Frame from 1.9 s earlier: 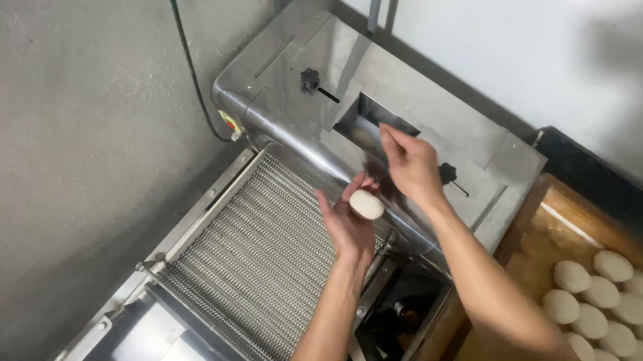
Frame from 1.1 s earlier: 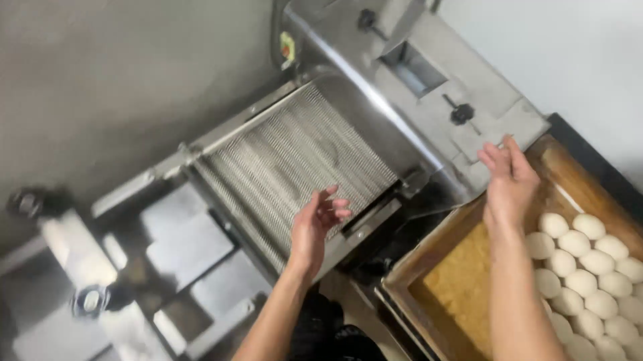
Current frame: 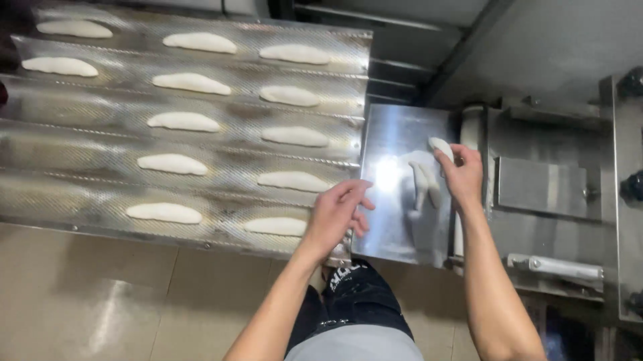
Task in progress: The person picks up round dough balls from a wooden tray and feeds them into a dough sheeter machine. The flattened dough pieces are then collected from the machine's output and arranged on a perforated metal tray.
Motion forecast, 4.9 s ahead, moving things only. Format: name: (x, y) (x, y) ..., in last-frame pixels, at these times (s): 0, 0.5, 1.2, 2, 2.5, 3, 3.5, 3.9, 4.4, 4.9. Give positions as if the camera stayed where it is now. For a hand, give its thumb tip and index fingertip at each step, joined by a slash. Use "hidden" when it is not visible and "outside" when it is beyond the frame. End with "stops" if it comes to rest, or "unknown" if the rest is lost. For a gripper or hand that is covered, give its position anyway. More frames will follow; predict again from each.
rolled dough piece: (441, 149) (97, 100) (65, 112) (43, 93) stops
rolled dough piece: hidden hidden hidden (361, 121) (38, 138) stops
rolled dough piece: hidden hidden hidden hidden hidden hidden (417, 169) (308, 161) (12, 184) (8, 183)
left hand: (362, 188)/(370, 186) (143, 105)/(156, 102) (48, 105)/(29, 111) (297, 103)/(301, 97) (25, 123)/(39, 123) (15, 112)/outside (222, 133)/(226, 124) (277, 161)/(288, 125) outside/(1, 169) outside
right hand: (437, 154)/(446, 149) (176, 114)/(177, 101) (307, 117)/(312, 114) (355, 138)/(377, 116) (46, 146)/(47, 134) (422, 138)/(424, 140) (420, 180)/(424, 176) (338, 165)/(316, 163) (34, 195)/(40, 181) (54, 201)/(37, 178)

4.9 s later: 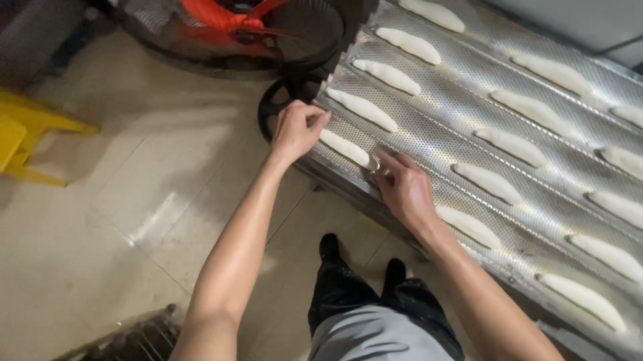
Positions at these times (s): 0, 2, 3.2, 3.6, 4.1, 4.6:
perforated metal baguette tray: hidden (296, 256) (437, 161) stops
rolled dough piece: hidden hidden hidden (607, 288) outside outside
right hand: (375, 180)/(374, 156) (404, 300)/(408, 293) outside (613, 295)/(625, 304) outside outside

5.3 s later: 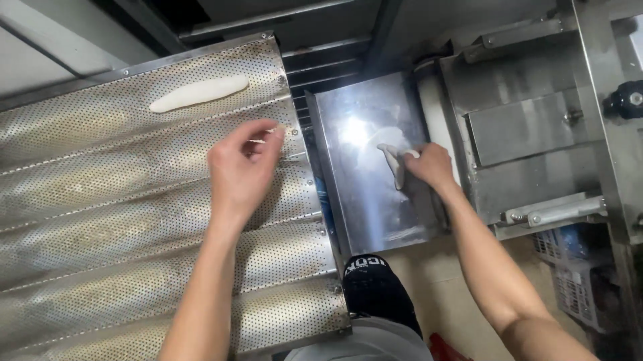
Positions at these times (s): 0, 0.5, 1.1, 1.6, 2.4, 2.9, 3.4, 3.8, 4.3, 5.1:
rolled dough piece: (400, 152) (271, 169) (233, 142) (221, 146) (221, 146) (221, 146) hidden hidden hidden hidden
rolled dough piece: hidden hidden hidden (390, 158) (221, 206) (244, 201) hidden hidden hidden hidden
left hand: (282, 135)/(278, 127) (250, 166)/(256, 156) (193, 155)/(193, 150) (205, 172)/(198, 153) (218, 211)/(216, 198) (209, 211)/(185, 198) outside outside outside outside
right hand: (405, 156)/(415, 155) (286, 176)/(274, 158) (258, 148)/(248, 123) (389, 164)/(396, 159) (248, 211)/(241, 197) (309, 200)/(301, 169) outside outside outside outside

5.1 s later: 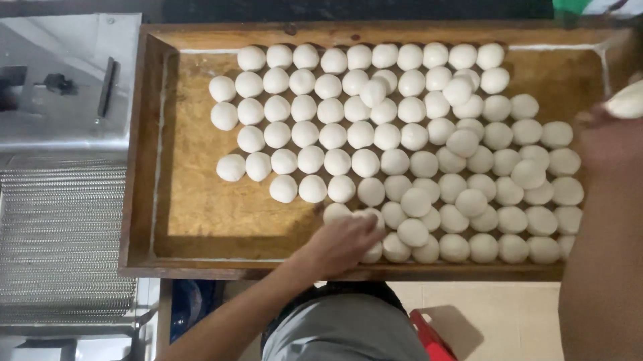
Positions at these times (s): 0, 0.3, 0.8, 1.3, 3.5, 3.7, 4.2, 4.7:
round dough ball: (627, 100) (348, 97) (4, 96) hidden hidden hidden hidden hidden
round dough ball: (370, 218) (264, 205) (6, 183) outside hidden hidden hidden hidden
round dough ball: (265, 243) (236, 241) (24, 213) (31, 151) hidden hidden hidden hidden
round dough ball: hidden hidden hidden hidden (437, 64) (212, 63) hidden hidden
round dough ball: hidden hidden hidden hidden (245, 185) (124, 179) (2, 150) hidden
round dough ball: hidden hidden hidden hidden (226, 197) (108, 209) (17, 176) (24, 150)
left hand: (368, 239)/(376, 233) (249, 198)/(248, 197) outside/(11, 170) outside/(22, 119) (245, 191)/(240, 182) (119, 185)/(123, 172) outside/(7, 135) outside/(16, 125)
right hand: outside/(638, 78) (352, 84)/(344, 83) (3, 107)/outside outside (419, 62)/(413, 59) (214, 50)/(213, 44) outside outside

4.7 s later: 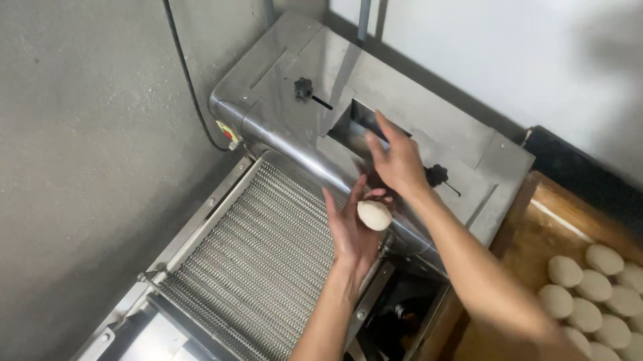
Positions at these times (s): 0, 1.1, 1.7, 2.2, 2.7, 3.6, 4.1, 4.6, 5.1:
left hand: (323, 192)/(367, 178) outside outside outside outside outside outside outside outside
right hand: (375, 141)/(380, 120) outside outside outside outside outside outside outside outside

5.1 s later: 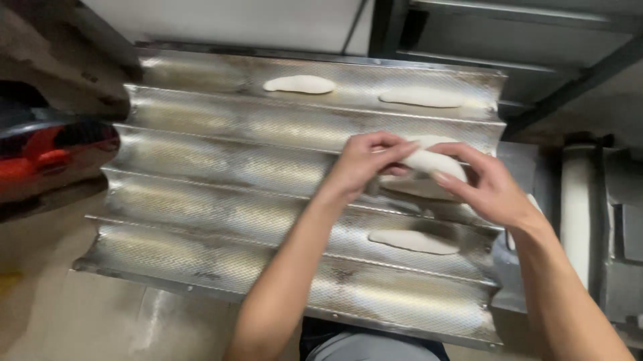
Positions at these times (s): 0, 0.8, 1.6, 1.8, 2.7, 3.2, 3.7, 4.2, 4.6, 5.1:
rolled dough piece: (432, 162) (313, 135) (303, 127) stops
rolled dough piece: hidden (514, 222) (375, 194) (292, 166) stops
rolled dough piece: hidden hidden hidden hidden (517, 208) (420, 223) (289, 210) (294, 218) stops
rolled dough piece: hidden hidden hidden hidden hidden (497, 234) (497, 234) (508, 207) (543, 259) (427, 298)
left hand: (411, 148)/(404, 137) (316, 129)/(302, 125) (370, 183)/(372, 177) (281, 161)/(284, 153) (435, 189)/(434, 183) (410, 208)/(403, 192) (268, 201)/(251, 196) (380, 215)/(371, 205) (536, 269)/(498, 213) (402, 284)/(395, 271)
right hand: (438, 174)/(432, 148) (534, 215)/(535, 233) (394, 209)/(389, 180) (317, 180)/(309, 166) (514, 214)/(531, 211) (436, 231)/(426, 204) (392, 209)/(397, 188) (511, 217)/(507, 218) (553, 256)/(515, 242) (469, 316)/(464, 289)

